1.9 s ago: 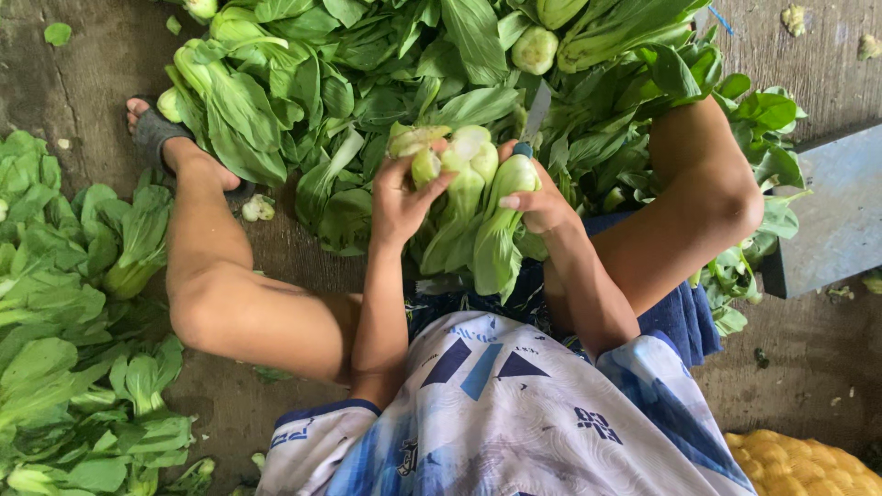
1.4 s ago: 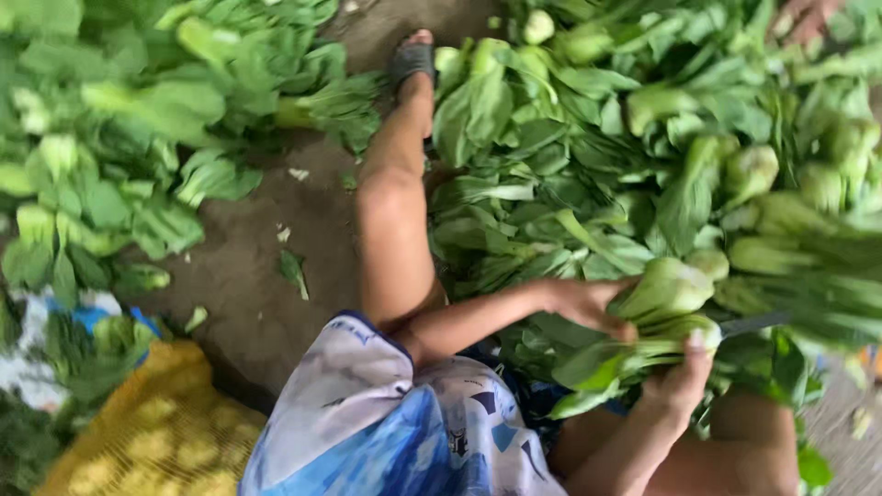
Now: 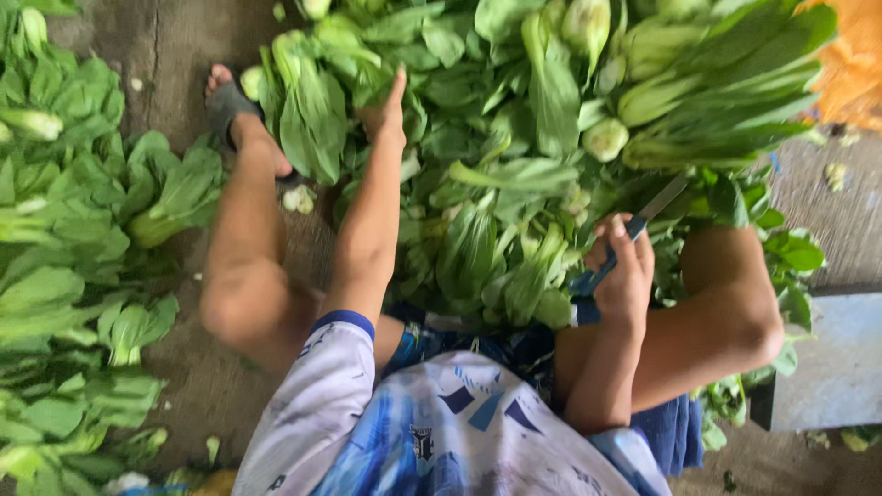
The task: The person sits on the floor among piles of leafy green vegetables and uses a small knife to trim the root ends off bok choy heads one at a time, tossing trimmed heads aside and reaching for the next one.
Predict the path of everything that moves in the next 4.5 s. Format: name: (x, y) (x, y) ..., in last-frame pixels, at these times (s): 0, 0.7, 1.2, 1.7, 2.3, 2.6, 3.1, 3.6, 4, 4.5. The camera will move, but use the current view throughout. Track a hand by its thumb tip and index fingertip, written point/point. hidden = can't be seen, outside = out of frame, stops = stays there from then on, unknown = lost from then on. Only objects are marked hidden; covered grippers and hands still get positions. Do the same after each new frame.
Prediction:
small blue-handled knife: (631, 231) (549, 232) (534, 248) (543, 243) (587, 246) (577, 242) (548, 253) (522, 251) (526, 256) (530, 252)
large bok choy head: (347, 52) (432, 172) (430, 191) (427, 200) (519, 245) (510, 250) (497, 210) (501, 221) (498, 234) (498, 241)
leafy bok choy head: (303, 99) (355, 167) (338, 150) (353, 154) stops
left hand: (403, 70)/(354, 104) (431, 183)/(408, 170) (409, 126)/(406, 138) (461, 193)/(438, 173) (505, 312)/(517, 204) (508, 305)/(522, 222) (523, 255)/(488, 184) (524, 257)/(486, 202) (511, 262)/(483, 217) (511, 282)/(500, 222)
right hand: (617, 227)/(613, 222) (541, 219)/(532, 222) (529, 238)/(523, 239) (535, 240)/(525, 236) (532, 283)/(558, 237) (534, 286)/(547, 236) (552, 273)/(568, 267) (528, 265)/(559, 272) (534, 264)/(560, 277) (537, 266)/(559, 279)

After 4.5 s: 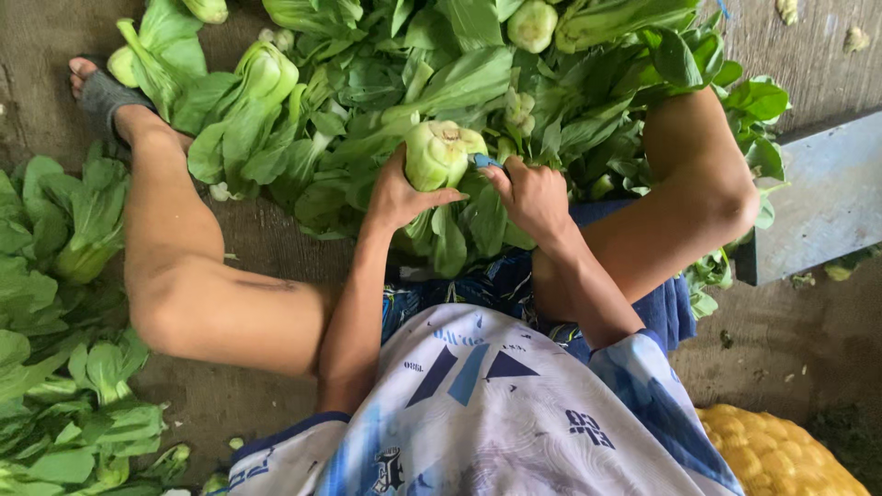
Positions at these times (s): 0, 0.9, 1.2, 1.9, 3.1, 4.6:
small blue-handled knife: (477, 160) (480, 195) (519, 151) (484, 189) (501, 158) (571, 97)
large bok choy head: (440, 157) (442, 178) (439, 203) (447, 193) (460, 172) hidden
left hand: (461, 196)/(434, 134) (456, 228)/(447, 158) (444, 250)/(452, 180) (447, 245)/(453, 179) (412, 159)/(401, 117) unknown
right hand: (486, 173)/(514, 181) (494, 209)/(521, 206) (526, 163)/(544, 180) (495, 199)/(531, 187) (453, 203)/(486, 151) (554, 119)/(536, 123)

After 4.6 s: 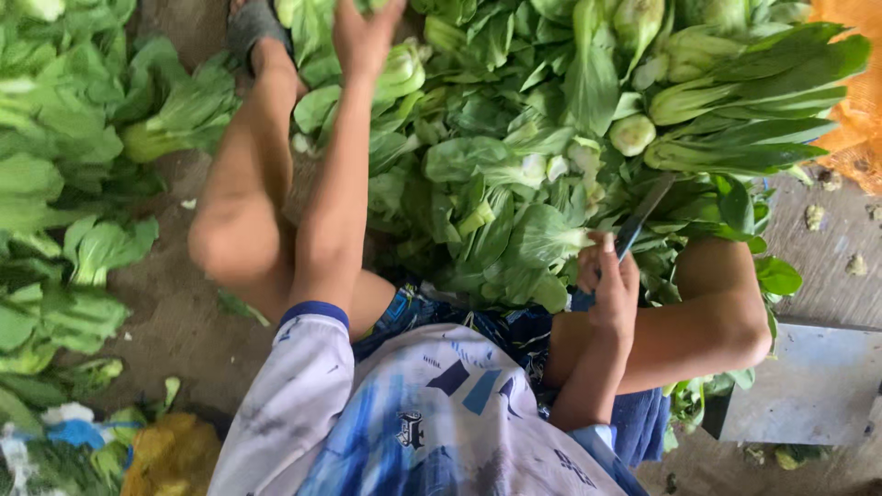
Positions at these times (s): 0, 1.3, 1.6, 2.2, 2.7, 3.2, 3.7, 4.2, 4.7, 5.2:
small blue-handled knife: (631, 230) (557, 257) (548, 250) (617, 211) (603, 240) (668, 254) (612, 233) (600, 233) (618, 187) (610, 187)
leafy bok choy head: (386, 83) (532, 210) (535, 211) (537, 233) (559, 241) (615, 254) (580, 235) (570, 242) (574, 185) (567, 195)
right hand: (612, 241)/(594, 237) (559, 271)/(594, 269) (549, 265)/(589, 263) (613, 230)/(630, 245) (558, 275)/(570, 225) (599, 285)/(629, 232) (561, 262)/(608, 222) (556, 270)/(593, 227) (563, 211)/(606, 172) (556, 216)/(599, 175)

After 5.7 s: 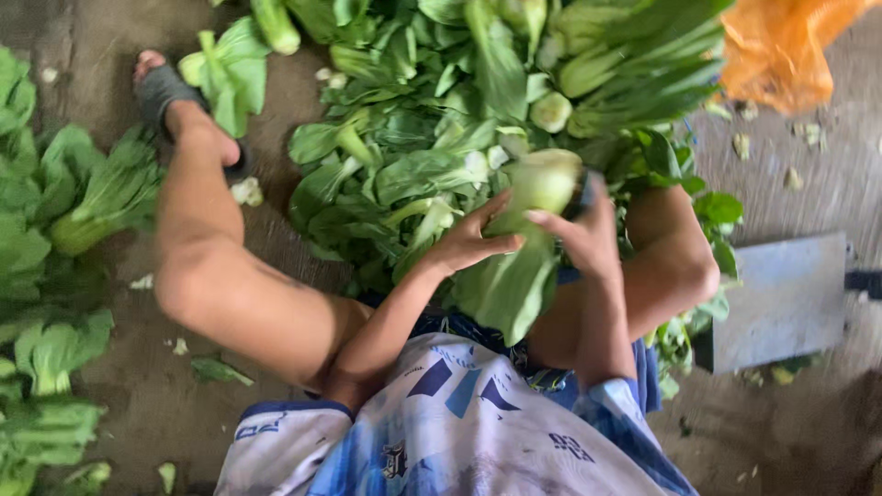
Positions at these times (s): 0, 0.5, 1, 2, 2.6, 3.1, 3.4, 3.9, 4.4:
small blue-handled knife: (587, 190) (637, 199) (671, 216) (576, 221) (495, 234) (492, 235) (493, 232) (509, 215) (713, 233)
long bok choy head: (495, 55) (495, 55) (495, 55) (454, 160) (474, 210) (475, 211) (471, 223) (486, 232) (650, 251)
left hand: (512, 235)/(508, 196) (51, 102)/(91, 84) (494, 49)/outside (478, 189)/(443, 128) (484, 233)/(467, 184) (486, 237)/(464, 188) (479, 243)/(465, 197) (484, 237)/(478, 193) (432, 149)/(423, 133)
right hand: (533, 211)/(556, 170) (602, 205)/(597, 201) (633, 219)/(624, 210) (562, 226)/(555, 225) (499, 244)/(519, 241) (495, 244)/(514, 242) (495, 240)/(515, 242) (492, 261)/(501, 218) (681, 268)/(671, 230)

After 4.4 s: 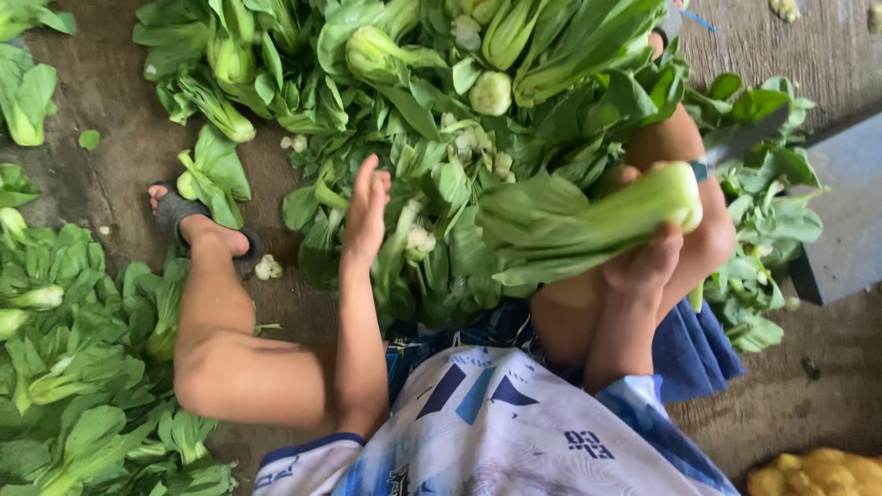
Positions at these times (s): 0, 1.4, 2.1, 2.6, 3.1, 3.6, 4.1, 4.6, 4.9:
small blue-handled knife: (706, 165) (453, 240) (497, 173) (485, 223) (463, 190) (512, 171) (429, 201) (432, 211) (442, 195)
long bok choy head: (627, 214) (469, 261) (498, 204) (455, 253) (452, 254) (486, 227) (405, 240) (399, 224) (362, 217)
thick bok choy head: (379, 58) (414, 218) (414, 247) (414, 216) (424, 259) (356, 272) (372, 275) (386, 280) (349, 260)
left hand: (377, 177)/(372, 158) (441, 253)/(425, 194) (417, 280)/(430, 222) (385, 222)/(387, 207) (329, 207)/(344, 200) (347, 208)/(358, 198) (360, 206)/(364, 188) (379, 230)/(370, 203) (358, 227)/(349, 198)
right hand: (667, 224)/(659, 173) (472, 276)/(467, 226) (489, 233)/(503, 180) (443, 276)/(430, 226) (436, 273)/(420, 233) (478, 251)/(463, 198) (395, 274)/(408, 208) (411, 262)/(413, 214) (427, 233)/(416, 200)

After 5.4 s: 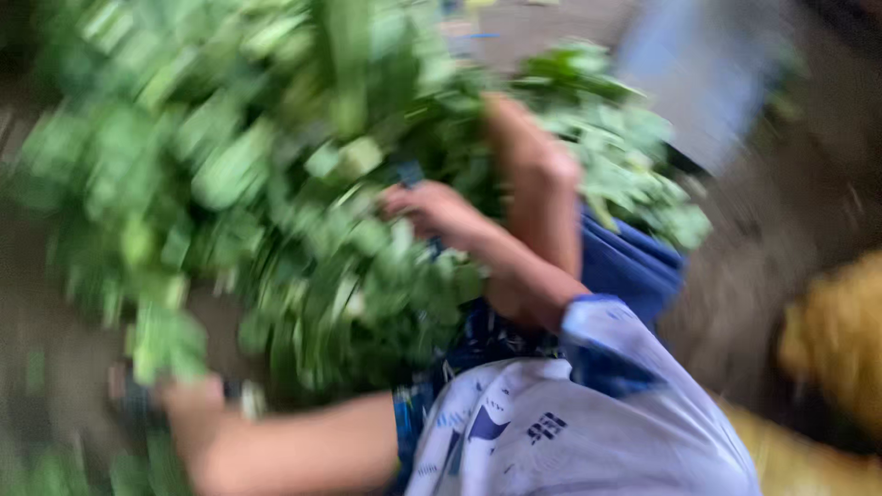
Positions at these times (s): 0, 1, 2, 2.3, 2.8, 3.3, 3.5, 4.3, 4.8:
small blue-handled knife: (411, 176) (420, 158) (521, 124) (511, 129) (487, 133) (493, 136) (481, 148) (474, 152) (467, 156)
bok choy head with round pale base: hidden hidden (374, 163) (382, 178) (381, 163) (324, 220) (285, 269) (301, 271) (296, 273)
left hand: (126, 464)/(141, 422) outside (380, 184)/(355, 149) (382, 192)/(362, 173) (400, 173)/(355, 148) (338, 230)/(296, 218) (268, 294)/(252, 256) (305, 281)/(297, 264) (282, 285)/(291, 262)
right hand: (395, 200)/(384, 202) (404, 154)/(409, 160) (504, 139)/(487, 141) (498, 147)/(482, 150) (477, 153)/(462, 157) (482, 152)/(467, 158) (471, 166)/(457, 173) (463, 171)/(453, 176) (459, 176)/(450, 178)

